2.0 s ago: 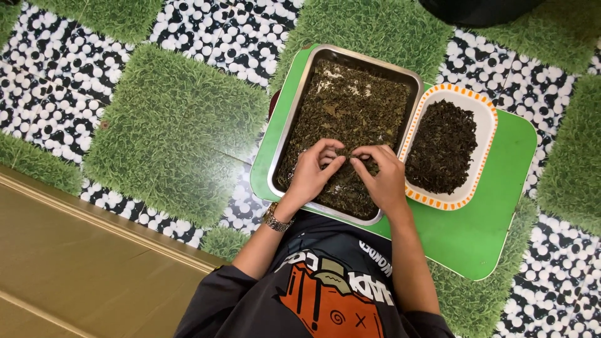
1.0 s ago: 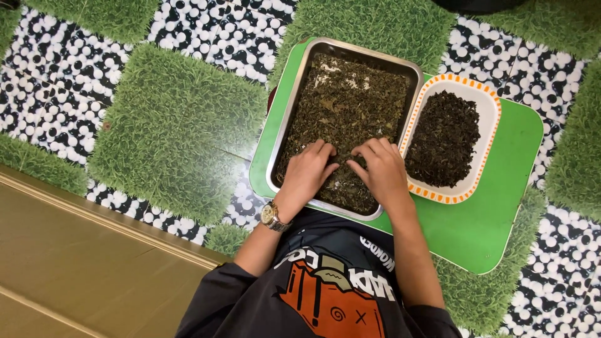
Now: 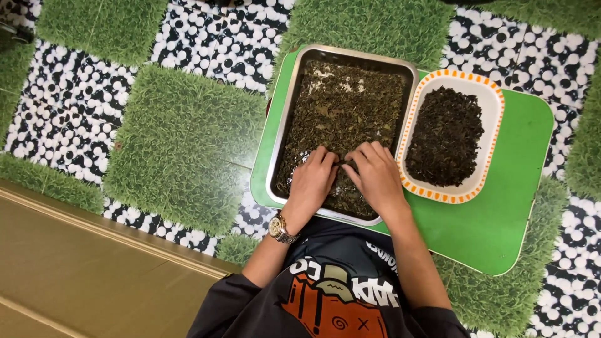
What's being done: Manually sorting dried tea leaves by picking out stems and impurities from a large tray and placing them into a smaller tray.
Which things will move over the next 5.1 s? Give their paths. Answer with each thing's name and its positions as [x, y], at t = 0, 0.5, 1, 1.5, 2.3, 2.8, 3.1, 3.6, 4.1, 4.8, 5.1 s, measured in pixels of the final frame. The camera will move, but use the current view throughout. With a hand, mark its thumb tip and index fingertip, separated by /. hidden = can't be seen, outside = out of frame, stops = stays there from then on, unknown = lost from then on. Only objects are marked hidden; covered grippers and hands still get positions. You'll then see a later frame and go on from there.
small dark tea stem: [340, 163] [340, 164] [340, 166] [360, 168] hidden hidden hidden hidden hidden hidden hidden
left hand: [335, 168]/[335, 163] [324, 167]/[324, 162] [335, 171]/[340, 161] [323, 164]/[326, 158] [334, 139]/[330, 133] [326, 143]/[336, 137] [326, 145]/[331, 139] [333, 186]/[334, 182] [338, 182]/[332, 184] [341, 185]/[335, 178] [329, 177]/[324, 170]
right hand: [346, 166]/[348, 160] [346, 163]/[346, 161] [345, 166]/[346, 165] [362, 170]/[360, 167] [444, 160]/[448, 157] [432, 164]/[435, 161] [391, 142]/[394, 134] [370, 129]/[376, 104] [367, 128]/[370, 118] [333, 140]/[329, 112] [342, 134]/[339, 120]

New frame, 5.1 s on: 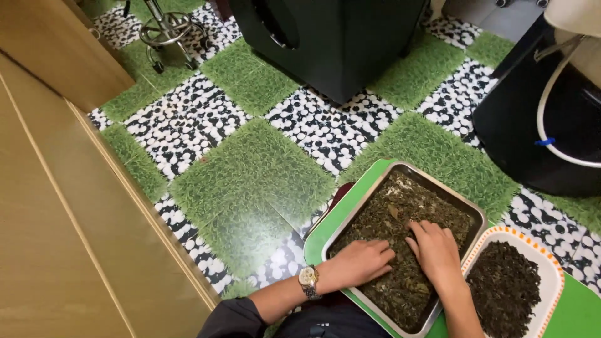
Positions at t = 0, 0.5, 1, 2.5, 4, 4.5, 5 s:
left hand: [390, 267]/[386, 259] [399, 239]/[411, 220] [396, 235]/[415, 228] [421, 250]/[434, 236] [431, 221]/[442, 216] [419, 218]/[417, 212] [438, 224]/[443, 211]
right hand: [408, 238]/[409, 226] [417, 260]/[418, 239] [440, 277]/[441, 266] [496, 281]/[498, 277] [492, 274]/[493, 271] [494, 275]/[496, 274] [496, 275]/[499, 274]

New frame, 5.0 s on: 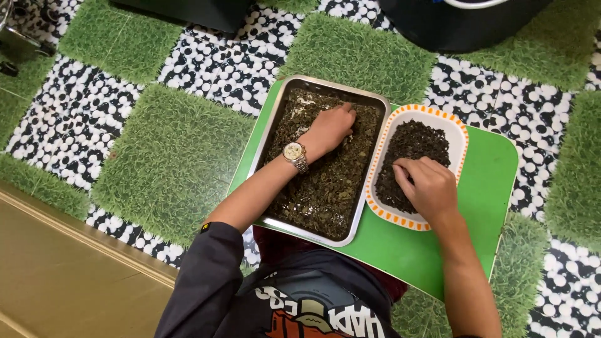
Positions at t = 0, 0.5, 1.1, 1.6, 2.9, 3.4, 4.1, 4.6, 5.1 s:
small dark tea stem: hidden hidden hidden hidden [315, 132] [352, 171] [380, 175] hidden hidden
left hand: [349, 133]/[350, 118] [339, 141]/[339, 131] [368, 188]/[365, 181] [329, 151]/[330, 147] [314, 132]/[315, 134] [350, 173]/[353, 172] [366, 189]/[371, 183] [312, 175]/[312, 144] [311, 165]/[325, 148]
right hand: [396, 165]/[398, 163] [396, 165]/[397, 164] [373, 187]/[372, 184] [391, 176]/[390, 177] [397, 169]/[396, 168] [378, 183]/[377, 171] [386, 177]/[387, 174] [395, 170]/[401, 164] [394, 172]/[396, 167]

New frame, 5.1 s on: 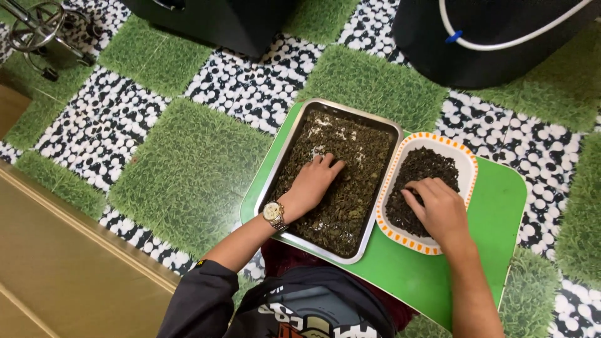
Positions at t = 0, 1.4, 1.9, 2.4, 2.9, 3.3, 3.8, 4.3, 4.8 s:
left hand: [325, 180]/[340, 165] [318, 168]/[325, 161] [331, 175]/[335, 167] [331, 182]/[342, 172] [334, 182]/[334, 178] [333, 178]/[337, 175] [327, 162]/[329, 162] [327, 141]/[335, 139] [331, 165]/[334, 161]
right hand: [405, 192]/[408, 188] [404, 192]/[407, 188] [404, 193]/[407, 185] [409, 189]/[411, 183] [414, 180]/[414, 174] [415, 183]/[417, 180] [410, 185]/[411, 178] [410, 187]/[415, 183] [410, 187]/[415, 184]

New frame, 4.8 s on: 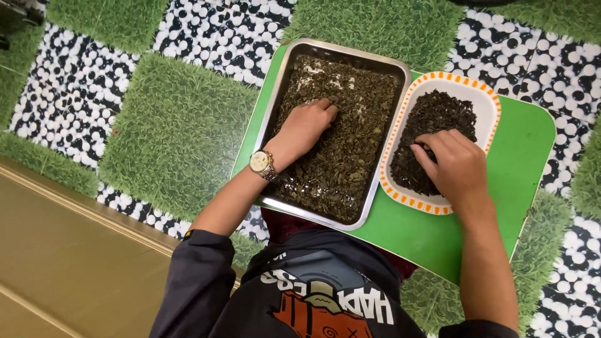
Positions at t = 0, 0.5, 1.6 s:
left hand: [322, 124]/[325, 120] [335, 122]/[332, 116] [346, 120]/[346, 118]

